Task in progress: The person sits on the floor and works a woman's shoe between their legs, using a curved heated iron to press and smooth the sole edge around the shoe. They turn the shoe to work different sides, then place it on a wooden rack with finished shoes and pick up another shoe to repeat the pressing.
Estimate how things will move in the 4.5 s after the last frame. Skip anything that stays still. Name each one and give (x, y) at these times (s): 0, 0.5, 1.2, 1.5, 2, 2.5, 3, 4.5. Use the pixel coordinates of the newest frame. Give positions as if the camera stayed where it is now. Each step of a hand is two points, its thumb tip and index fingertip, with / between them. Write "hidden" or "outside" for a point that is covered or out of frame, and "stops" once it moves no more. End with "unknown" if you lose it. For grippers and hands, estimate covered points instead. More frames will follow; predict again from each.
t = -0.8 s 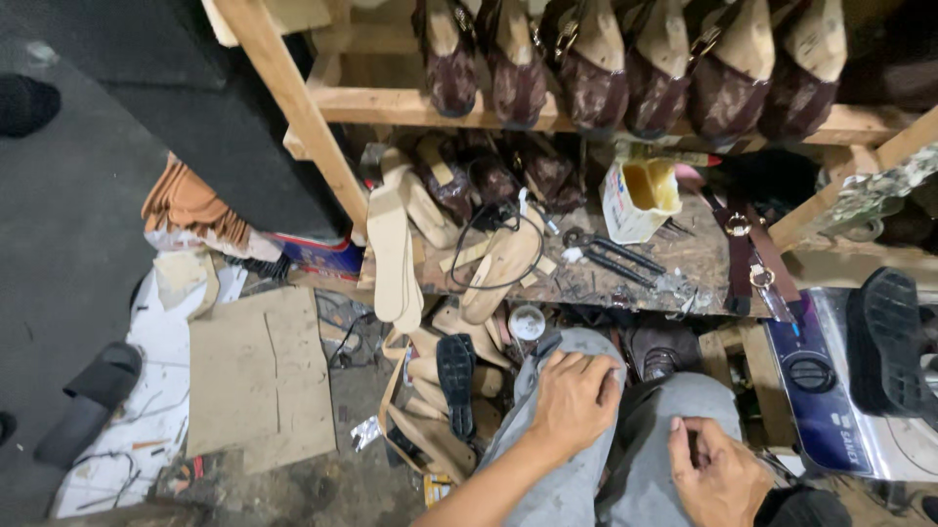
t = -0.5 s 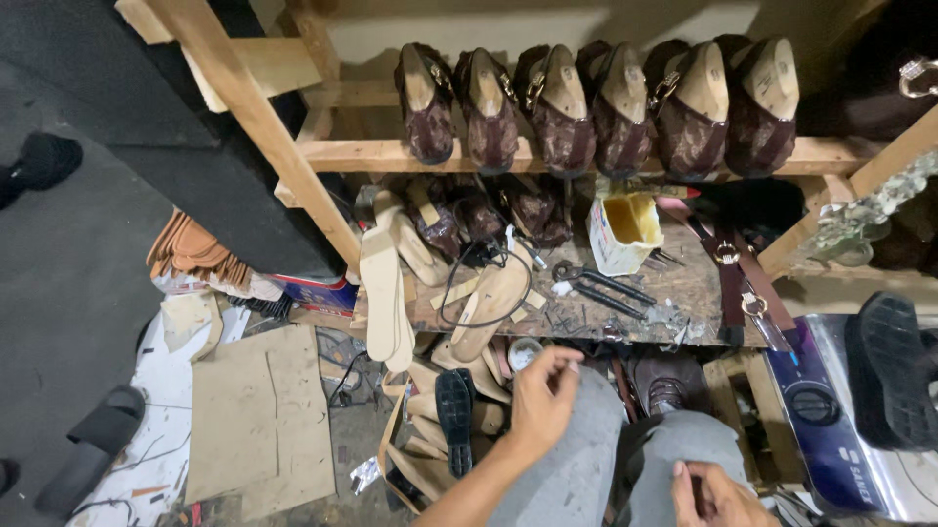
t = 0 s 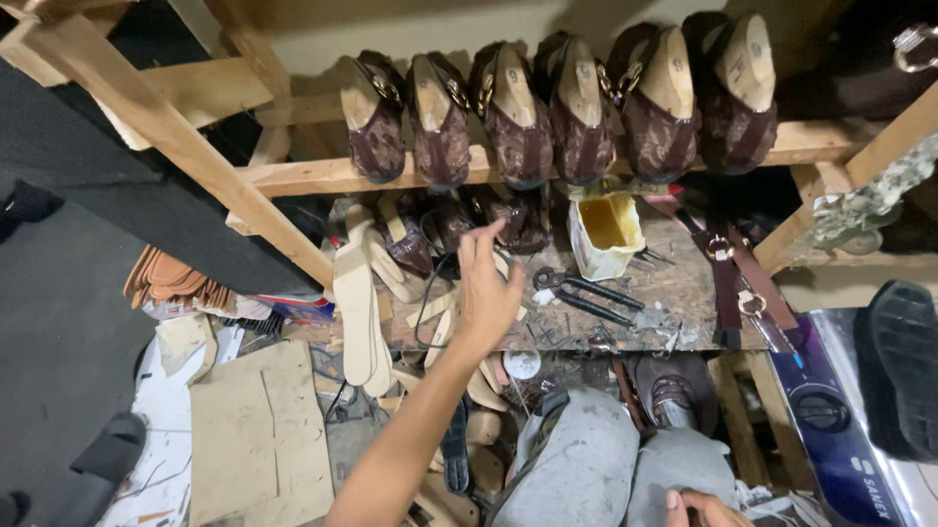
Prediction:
brown lace shoe on a wooden last: (405, 234) (397, 224) (382, 240) (369, 343) (433, 387) (465, 423) outside outside
left hand: (513, 262)/(499, 219) (408, 208)/(361, 192) (369, 201)/(379, 199) (323, 374)/(369, 340) (374, 435)/(444, 408) (447, 472)/(426, 422) outside/(587, 482) outside/(655, 480)
right hand: (664, 462)/(680, 471) (623, 449)/(635, 474) (657, 433)/(670, 451) (665, 466)/(679, 471) (659, 501)/(670, 508) outside/(618, 515) outside outside

